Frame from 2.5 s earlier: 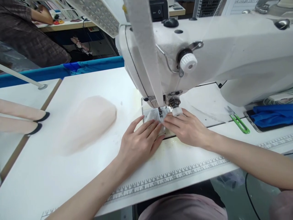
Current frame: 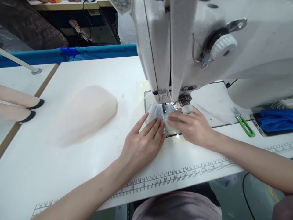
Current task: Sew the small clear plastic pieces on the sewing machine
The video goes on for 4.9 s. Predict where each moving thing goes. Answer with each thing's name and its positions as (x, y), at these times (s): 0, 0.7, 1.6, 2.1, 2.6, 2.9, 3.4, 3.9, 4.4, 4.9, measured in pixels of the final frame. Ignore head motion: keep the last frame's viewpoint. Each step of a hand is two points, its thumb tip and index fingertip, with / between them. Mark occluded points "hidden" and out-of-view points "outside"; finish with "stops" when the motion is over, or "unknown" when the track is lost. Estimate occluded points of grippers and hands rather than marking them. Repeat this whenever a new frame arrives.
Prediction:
sheer translucent piece: (163, 115) (162, 112) (142, 141) (85, 167) (82, 118) (90, 115) (79, 116) (79, 116) hidden hidden
sheer translucent piece: hidden hidden hidden hidden hidden hidden (207, 116) (216, 106) (214, 105) (211, 109)
left hand: (164, 134)/(166, 126) (163, 124)/(164, 114) (132, 133)/(140, 140) (63, 147)/(69, 147) (78, 86)/(85, 89) (79, 93)/(85, 91) (85, 135)/(87, 141) (176, 158)/(162, 159) (169, 151)/(166, 154) (170, 152)/(172, 150)
right hand: (180, 120)/(169, 122) (178, 117)/(167, 115) (157, 152)/(140, 123) (84, 158)/(103, 146) (101, 91)/(107, 100) (112, 96)/(116, 103) (209, 121)/(205, 112) (226, 108)/(224, 106) (231, 94)/(226, 104) (228, 108)/(218, 103)

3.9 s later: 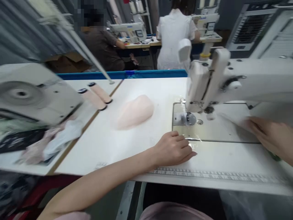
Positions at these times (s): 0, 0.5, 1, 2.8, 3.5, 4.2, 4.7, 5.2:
sheer translucent piece: (236, 122) (233, 120) (230, 123) (225, 156) (198, 180) (194, 144) (194, 138) (193, 147)
left hand: (196, 154)/(183, 153) (190, 146)/(187, 149) (191, 147)/(192, 147) (229, 192)/(223, 132) (214, 165)/(183, 174) (203, 132)/(193, 155) (198, 121)/(197, 130) (199, 136)/(188, 150)
right hand: (247, 126)/(245, 124) (250, 112)/(246, 121) (247, 124)/(237, 119) unknown

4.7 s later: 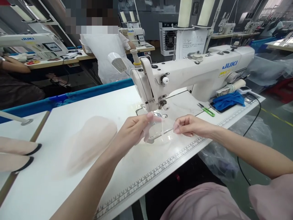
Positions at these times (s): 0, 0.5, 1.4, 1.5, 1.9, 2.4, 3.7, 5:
sheer translucent piece: (161, 130) (163, 136) (162, 135) (162, 135) (162, 135) (161, 133) (164, 134) (162, 130)
left hand: (157, 115)/(162, 123) (163, 125)/(161, 141) (159, 129)/(156, 133) (159, 129)/(156, 132) (159, 129)/(157, 133) (159, 130)/(157, 130) (160, 133)/(161, 127) (160, 132)/(160, 125)
right hand: (175, 134)/(175, 132) (171, 133)/(170, 133) (163, 128)/(159, 126) (163, 128)/(160, 126) (163, 130)/(161, 128) (163, 126)/(161, 128) (159, 122)/(157, 122) (166, 104)/(169, 109)

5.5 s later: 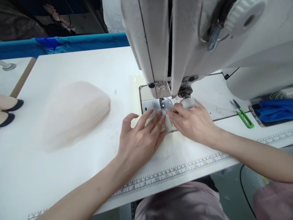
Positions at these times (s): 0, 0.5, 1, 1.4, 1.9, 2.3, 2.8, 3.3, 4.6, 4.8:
sheer translucent piece: (168, 127) (169, 124) (167, 123) (167, 122) (166, 123) (165, 114) (164, 121) (166, 124) (165, 119) (165, 118)
left hand: (163, 128)/(167, 116) (164, 126)/(166, 114) (164, 125)/(166, 113) (163, 124)/(165, 113) (153, 129)/(159, 134) (160, 116)/(165, 117) (161, 123)/(162, 131) (160, 135)/(168, 128) (158, 130)/(168, 120) (158, 131)/(167, 121)
right hand: (174, 115)/(170, 111) (173, 113)/(168, 106) (174, 112)/(169, 106) (174, 111)/(170, 108) (179, 125)/(180, 130) (178, 110)/(169, 110) (177, 116)/(172, 119) (176, 124)/(175, 130) (173, 116)/(172, 121) (172, 117)/(172, 121)

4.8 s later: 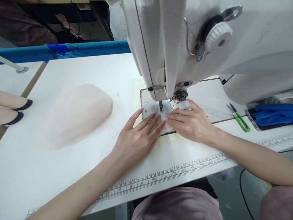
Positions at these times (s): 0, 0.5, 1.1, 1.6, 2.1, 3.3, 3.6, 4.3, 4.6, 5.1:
left hand: (157, 132)/(165, 122) (156, 125)/(164, 116) (156, 128)/(165, 120) (156, 124)/(165, 117) (155, 121)/(164, 114) (152, 121)/(163, 115) (156, 126)/(164, 115) (158, 126)/(164, 115) (162, 135)/(166, 122) (159, 131)/(164, 123)
right hand: (171, 119)/(170, 123) (170, 115)/(168, 117) (172, 116)/(168, 116) (171, 114)/(167, 113) (171, 113)/(167, 112) (178, 116)/(166, 116) (177, 114)/(168, 112) (176, 114)/(167, 110) (175, 117)/(168, 116) (171, 125)/(168, 124)

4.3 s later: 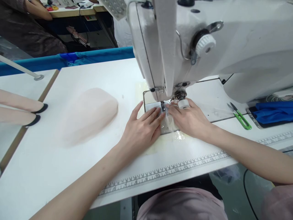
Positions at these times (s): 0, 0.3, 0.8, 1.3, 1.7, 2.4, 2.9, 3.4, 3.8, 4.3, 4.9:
sheer translucent piece: (167, 119) (166, 120) (165, 119) (166, 119) (164, 117) (164, 120) (164, 118) (163, 114) (162, 112) stops
left hand: (160, 125)/(166, 114) (164, 134)/(168, 121) (162, 129)/(165, 121) (159, 127)/(168, 117) (160, 115)/(165, 120) (160, 132)/(168, 122) (159, 131)/(167, 121) (158, 127)/(167, 118) (159, 125)/(165, 116) (162, 125)/(165, 114) (163, 124)/(164, 114)
right hand: (177, 113)/(169, 110) (176, 116)/(169, 115) (173, 123)/(170, 123) (174, 119)/(171, 124) (173, 113)/(169, 116) (173, 126)/(174, 131) (173, 125)/(174, 130) (173, 121)/(170, 124) (172, 120)/(168, 120) (173, 115)/(168, 116) (176, 114)/(167, 113)

